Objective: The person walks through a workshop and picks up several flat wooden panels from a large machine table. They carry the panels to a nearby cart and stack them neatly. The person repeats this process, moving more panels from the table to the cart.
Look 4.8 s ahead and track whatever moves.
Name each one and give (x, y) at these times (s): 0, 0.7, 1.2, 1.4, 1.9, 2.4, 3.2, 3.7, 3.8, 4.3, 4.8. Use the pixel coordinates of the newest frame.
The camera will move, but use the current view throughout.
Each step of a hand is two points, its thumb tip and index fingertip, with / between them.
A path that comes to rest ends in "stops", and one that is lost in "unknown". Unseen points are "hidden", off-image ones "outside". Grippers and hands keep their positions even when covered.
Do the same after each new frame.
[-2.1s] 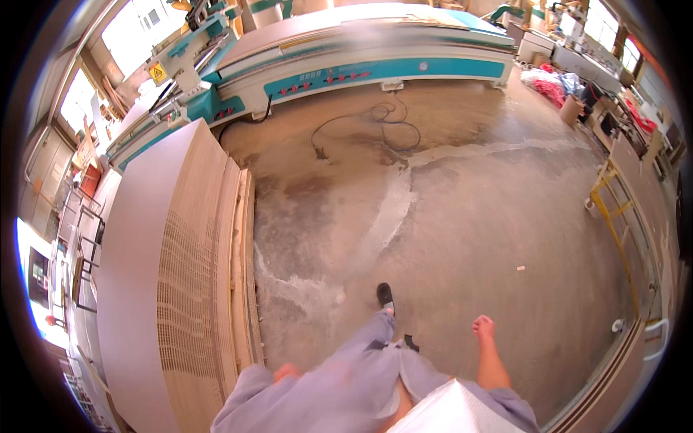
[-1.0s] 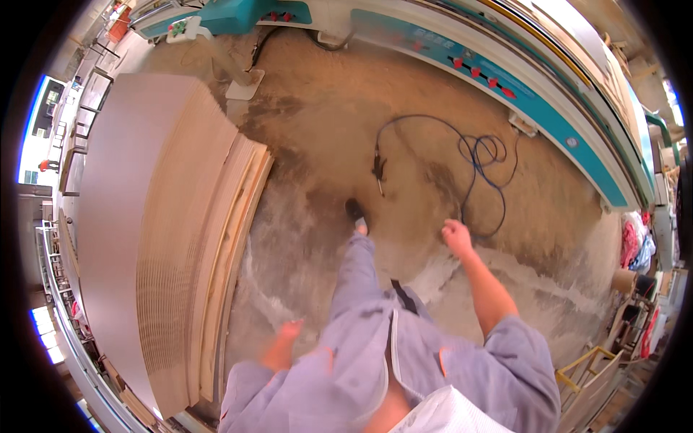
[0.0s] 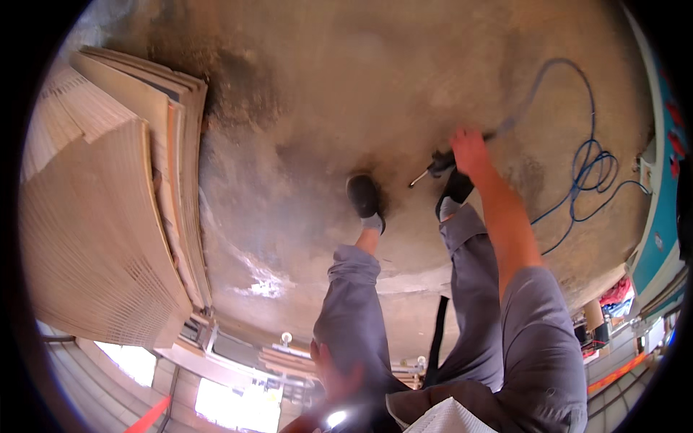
black air blow gun with blue hose: (444, 162) (638, 355) hidden hidden hidden hidden hidden hidden hidden hidden hidden
left hand: (360, 364)/(322, 345) (357, 370)/(330, 325) (104, 71)/(114, 99) unknown
right hand: (462, 150)/(457, 140) (632, 367)/(619, 365) unknown

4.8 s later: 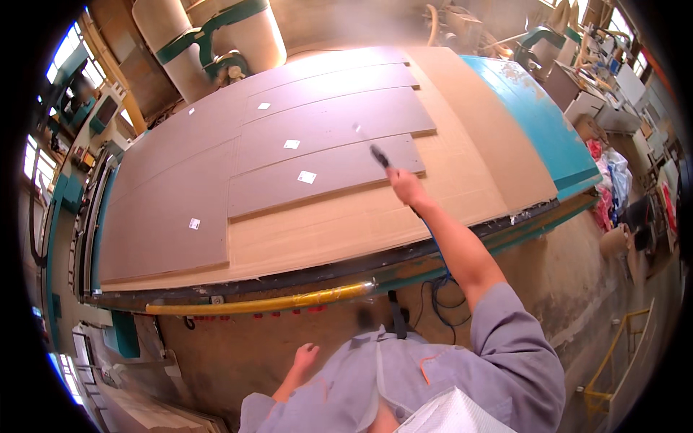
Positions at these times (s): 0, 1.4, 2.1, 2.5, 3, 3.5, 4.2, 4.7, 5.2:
black air blow gun with blue hose: (381, 158) (492, 176) (489, 157) (489, 157) (489, 157) (489, 157) (489, 157) hidden hidden
narrow gray-brown panel with drilled holes: (325, 173) (325, 173) (332, 189) (336, 244) (357, 285) (498, 386) outside hidden hidden
left hand: (316, 348)/(313, 348) (371, 259)/(367, 252) (367, 294)/(361, 289) (340, 309)/(338, 304) (293, 255)/(313, 252) (503, 343)/(517, 332) outside unknown
right hand: (393, 166)/(394, 180) (495, 190)/(500, 195) (418, 204)/(423, 186) (418, 288)/(418, 283) (422, 374)/(424, 359) outside outside unknown

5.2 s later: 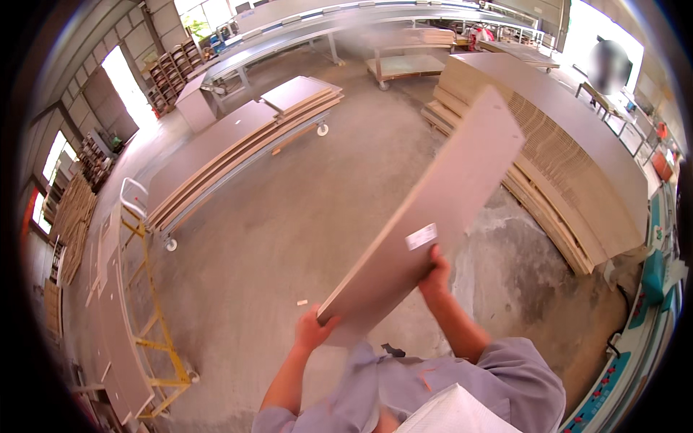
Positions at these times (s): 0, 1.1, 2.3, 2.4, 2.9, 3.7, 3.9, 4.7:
narrow gray-brown panel with drilled holes: (422, 222) (397, 103) (392, 47) (390, 47) (386, 39) (402, 30) (413, 28) (448, 28)
left hand: (336, 318)/(325, 311) (339, 110)/(340, 114) (355, 54)/(355, 58) (355, 53)/(356, 57) (358, 42)/(358, 46) (371, 28)/(371, 32) (386, 24)/(387, 27) (442, 23)/(445, 25)
right hand: (437, 246)/(425, 240) (420, 103)/(417, 104) (402, 52)/(401, 52) (400, 48)/(399, 49) (395, 41)/(393, 42) (405, 31)/(404, 33) (419, 26)/(420, 26) (449, 27)/(450, 27)

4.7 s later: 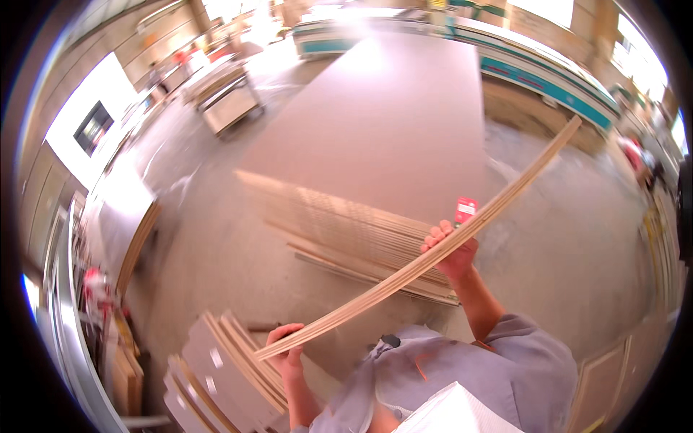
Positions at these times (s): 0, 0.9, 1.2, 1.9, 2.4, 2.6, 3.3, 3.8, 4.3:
narrow gray-brown panel with drilled holes: (428, 260) (542, 274) (585, 286) (636, 289) (656, 277) (664, 273) hidden hidden hidden
left hand: (301, 341)/(291, 328) (427, 251)/(420, 246) (520, 240)/(511, 237) (620, 225)/(617, 226) (648, 227)/(646, 227) (654, 226)/(652, 227) (672, 252)/(670, 255) unknown
right hand: (466, 232)/(452, 234) (556, 297)/(547, 282) (591, 308)/(586, 297) (636, 311)/(634, 310) (656, 295)/(655, 294) (665, 285)/(664, 285) unknown

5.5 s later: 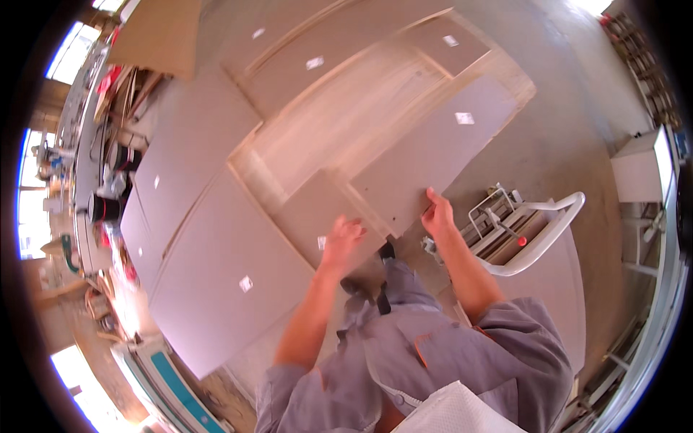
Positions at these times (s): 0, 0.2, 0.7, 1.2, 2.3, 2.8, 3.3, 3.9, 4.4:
left hand: (355, 226)/(349, 216) (316, 291)/(310, 283) (358, 380)/(355, 376) (337, 414)/(342, 412) outside outside outside outside outside
right hand: (431, 186)/(425, 189) (432, 213)/(433, 219) (377, 303)/(382, 302) (311, 352)/(314, 350) (226, 390)/(227, 390) (204, 416)/(205, 415) (200, 423)/(201, 422) (173, 424)/(171, 422) (168, 418)/(165, 416)

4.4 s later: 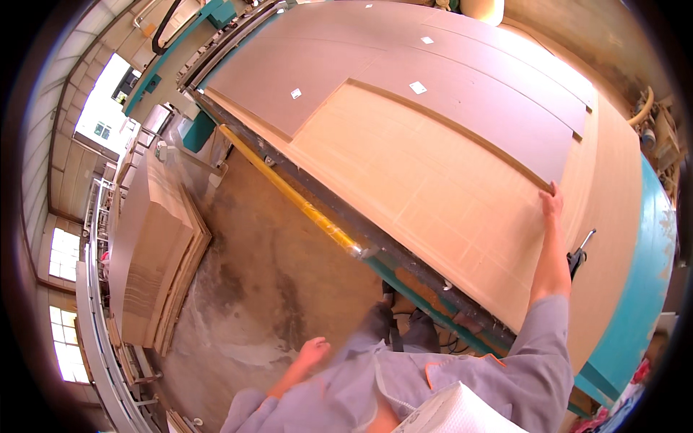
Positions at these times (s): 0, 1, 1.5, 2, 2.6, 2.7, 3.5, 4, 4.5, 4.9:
wide gray-brown panel with white label: (471, 114) (432, 171) (412, 178) stops
long gray-brown panel with white label: (493, 69) (493, 69) (493, 69) (502, 76) (506, 107) (506, 109) (509, 121) (464, 148) (438, 159) (438, 159)
left hand: (327, 345)/(324, 341) (407, 294)/(408, 287) (437, 215)/(433, 196) (443, 209)/(436, 191) (448, 209)/(443, 191) (476, 208)/(472, 186) (511, 159)/(501, 167) (452, 222)/(451, 225) (415, 224)/(392, 203) (456, 193)/(446, 171)
right hand: (543, 190)/(552, 181) (443, 294)/(441, 293) (544, 233)/(545, 229) (571, 143)/(583, 142) (557, 192)/(564, 181) (569, 174)/(577, 162) (571, 168)/(565, 172) (519, 242)/(519, 233) (546, 235)/(558, 219) (583, 161)/(592, 154)

